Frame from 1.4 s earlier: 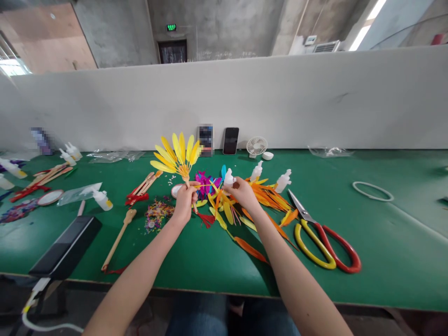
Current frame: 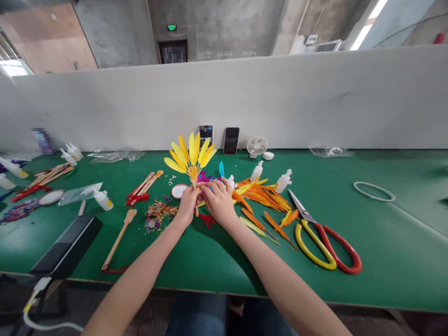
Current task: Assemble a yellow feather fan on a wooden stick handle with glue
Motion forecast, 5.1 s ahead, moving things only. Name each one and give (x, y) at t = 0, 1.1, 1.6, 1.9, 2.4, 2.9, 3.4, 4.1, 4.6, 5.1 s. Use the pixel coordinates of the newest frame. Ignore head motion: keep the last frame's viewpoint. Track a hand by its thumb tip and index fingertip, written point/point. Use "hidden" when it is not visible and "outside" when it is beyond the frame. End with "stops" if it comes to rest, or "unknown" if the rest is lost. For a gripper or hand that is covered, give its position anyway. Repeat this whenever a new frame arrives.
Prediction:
yellow feather fan with wooden handle: (193, 163) (191, 163) (197, 165) (204, 166) (208, 168) (208, 168) (208, 168) (204, 171) stops
single yellow feather: (200, 184) (210, 186) (229, 177) (232, 176) (234, 176) (235, 176) (234, 176) stops
left hand: (203, 189)/(207, 186) (204, 179)/(202, 182) (200, 178)/(198, 183) (206, 181)/(203, 185) (209, 183)/(207, 186) (209, 184)/(207, 187) (211, 184)/(207, 187) (209, 183)/(202, 190) (208, 183)/(204, 192) (205, 180)/(206, 190)
right hand: (204, 192)/(199, 189) (213, 187)/(212, 190) (220, 179)/(225, 182) (224, 177)/(228, 180) (226, 176)/(229, 179) (226, 176)/(230, 179) (226, 177)/(230, 180) (221, 179)/(225, 181) (219, 179)/(223, 183) (216, 180)/(222, 186)

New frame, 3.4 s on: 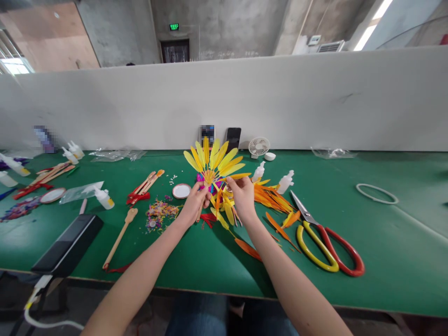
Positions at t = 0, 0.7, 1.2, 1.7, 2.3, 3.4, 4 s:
right hand: (228, 177)/(231, 180) (222, 179)/(226, 181) (221, 179)/(225, 183) (218, 180)/(224, 186) stops

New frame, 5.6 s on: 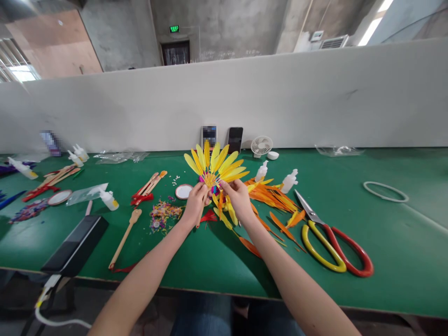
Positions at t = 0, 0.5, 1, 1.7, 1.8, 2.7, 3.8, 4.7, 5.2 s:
yellow feather fan with wooden handle: (211, 171) (211, 171) (210, 170) (192, 164) (193, 165) (198, 163) (195, 164) (197, 164) (211, 170)
single yellow feather: (236, 176) (235, 176) (235, 176) (211, 158) (211, 159) (218, 157) (215, 159) (218, 161) (237, 174)
left hand: (211, 184)/(209, 190) (211, 184)/(209, 190) (210, 183)/(208, 191) (199, 178)/(196, 182) (199, 179)/(197, 181) (203, 181)/(202, 181) (199, 178)/(202, 184) (198, 178)/(202, 186) (211, 183)/(211, 192)
right hand: (220, 180)/(226, 187) (222, 179)/(226, 188) (223, 178)/(226, 185) (202, 200)/(206, 199) (203, 200)/(206, 202) (203, 199)/(208, 203) (203, 200)/(207, 202) (215, 186)/(215, 193) (226, 178)/(229, 187)

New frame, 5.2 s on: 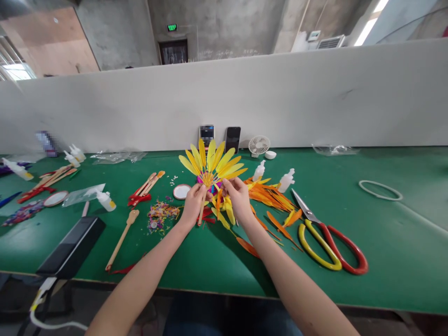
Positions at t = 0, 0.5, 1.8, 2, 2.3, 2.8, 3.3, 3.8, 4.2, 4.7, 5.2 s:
yellow feather fan with wooden handle: (209, 170) (209, 170) (209, 170) (209, 171) (209, 170) (192, 166) (198, 166) (199, 165) (197, 167) stops
single yellow feather: (234, 175) (235, 175) (235, 176) (235, 176) (235, 176) (212, 163) (193, 165) (175, 166) (174, 170) stops
left hand: (208, 183)/(209, 192) (208, 183)/(209, 192) (209, 183)/(208, 193) (209, 183)/(208, 193) (209, 183)/(208, 193) (195, 179)/(193, 185) (202, 180)/(199, 182) (198, 178)/(198, 182) (186, 174)/(189, 182) (184, 173)/(184, 185) (183, 173)/(185, 185)
right hand: (223, 178)/(226, 187) (222, 178)/(227, 188) (221, 178)/(229, 188) (221, 178)/(229, 188) (221, 178)/(228, 188) (197, 202)/(202, 203) (198, 202)/(196, 202) (198, 201)/(194, 200) (198, 201)/(192, 200) stops

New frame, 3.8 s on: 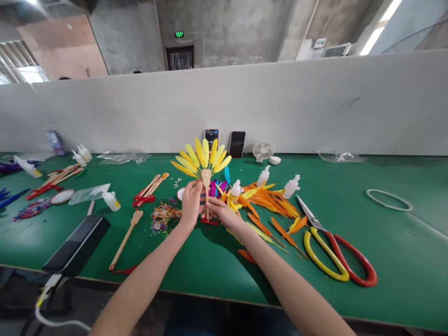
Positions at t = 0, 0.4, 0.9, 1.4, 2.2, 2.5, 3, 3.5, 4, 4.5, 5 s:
yellow feather fan with wooden handle: (204, 168) (202, 169) (199, 171) (200, 171) (201, 164) (207, 166) (217, 173) (218, 173) (219, 172) (219, 171) (202, 166)
single yellow feather: (181, 168) (180, 171) (178, 173) (178, 173) (215, 164) (229, 168) (242, 177) (244, 178) (243, 177) (243, 177) (221, 164)
left hand: (203, 180)/(203, 184) (192, 176)/(194, 185) (189, 175)/(189, 186) (189, 175)/(191, 187) (205, 185)/(205, 185) (210, 188)/(210, 190) (216, 194)/(217, 195) (217, 194)/(216, 195) (217, 193)/(217, 195) (218, 193)/(218, 195) (210, 187)/(209, 189)
right hand: (202, 204)/(199, 202) (203, 204)/(196, 202) (201, 206)/(196, 205) (201, 207)/(196, 205) (206, 197)/(206, 197) (224, 181)/(223, 182) (230, 180)/(235, 189) (230, 180)/(236, 190) (230, 179)/(235, 188) (230, 179)/(234, 188) (222, 183)/(225, 187)

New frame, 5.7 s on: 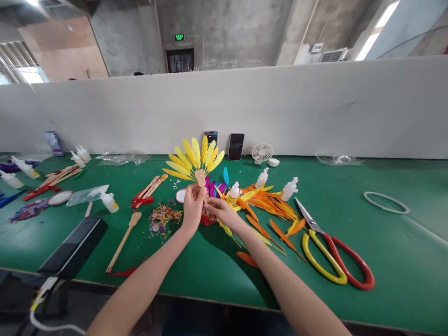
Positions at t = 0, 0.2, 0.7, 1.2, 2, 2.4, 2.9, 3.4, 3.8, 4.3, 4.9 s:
yellow feather fan with wooden handle: (198, 168) (199, 168) (186, 169) (186, 164) (195, 164) (194, 166) (195, 163) (193, 164) (199, 166) (193, 162) (187, 163)
single yellow feather: (176, 175) (177, 174) (199, 161) (206, 158) (217, 164) (213, 165) (215, 162) (213, 163) (220, 166) (212, 162) (205, 163)
single golden-yellow feather: hidden hidden hidden hidden hidden hidden (230, 193) (227, 180) (216, 180) (199, 182) (198, 181)
left hand: (206, 187)/(201, 187) (205, 187)/(204, 188) (202, 185)/(204, 187) (196, 180)/(197, 184) (199, 181)/(201, 187) (200, 185)/(201, 187) (202, 183)/(201, 184) (199, 188)/(193, 189) (208, 189)/(210, 191) (207, 188)/(205, 194) (206, 188)/(204, 194)
right hand: (201, 205)/(203, 208) (202, 205)/(204, 210) (206, 200)/(208, 201) (260, 173)/(250, 180) (232, 192)/(236, 190) (233, 204)/(239, 204) (232, 201)/(237, 203) (226, 195)/(227, 199) (218, 196)/(215, 198) (208, 200)/(210, 206) (264, 188)/(256, 185)

